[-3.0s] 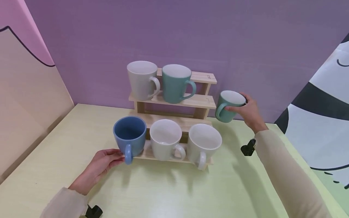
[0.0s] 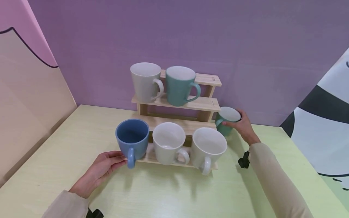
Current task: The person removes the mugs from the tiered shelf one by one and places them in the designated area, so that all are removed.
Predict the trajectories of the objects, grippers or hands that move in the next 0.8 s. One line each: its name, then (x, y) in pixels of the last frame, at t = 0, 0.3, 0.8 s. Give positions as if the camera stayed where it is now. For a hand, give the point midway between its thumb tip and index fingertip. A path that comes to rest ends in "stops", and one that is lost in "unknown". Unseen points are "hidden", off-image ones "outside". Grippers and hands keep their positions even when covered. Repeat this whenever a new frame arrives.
right hand: (234, 115) (235, 114) (239, 109)

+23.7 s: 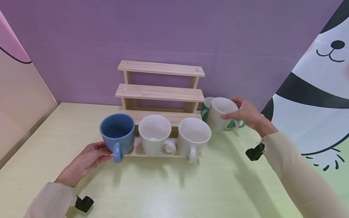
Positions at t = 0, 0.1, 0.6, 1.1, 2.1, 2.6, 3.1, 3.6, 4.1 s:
white mug: (221, 114) (221, 116) (220, 122) (219, 126) (219, 128) stops
right hand: (228, 110) (228, 111) (226, 117) (225, 121) (225, 123) (225, 123) (229, 118) (227, 114) (217, 118)

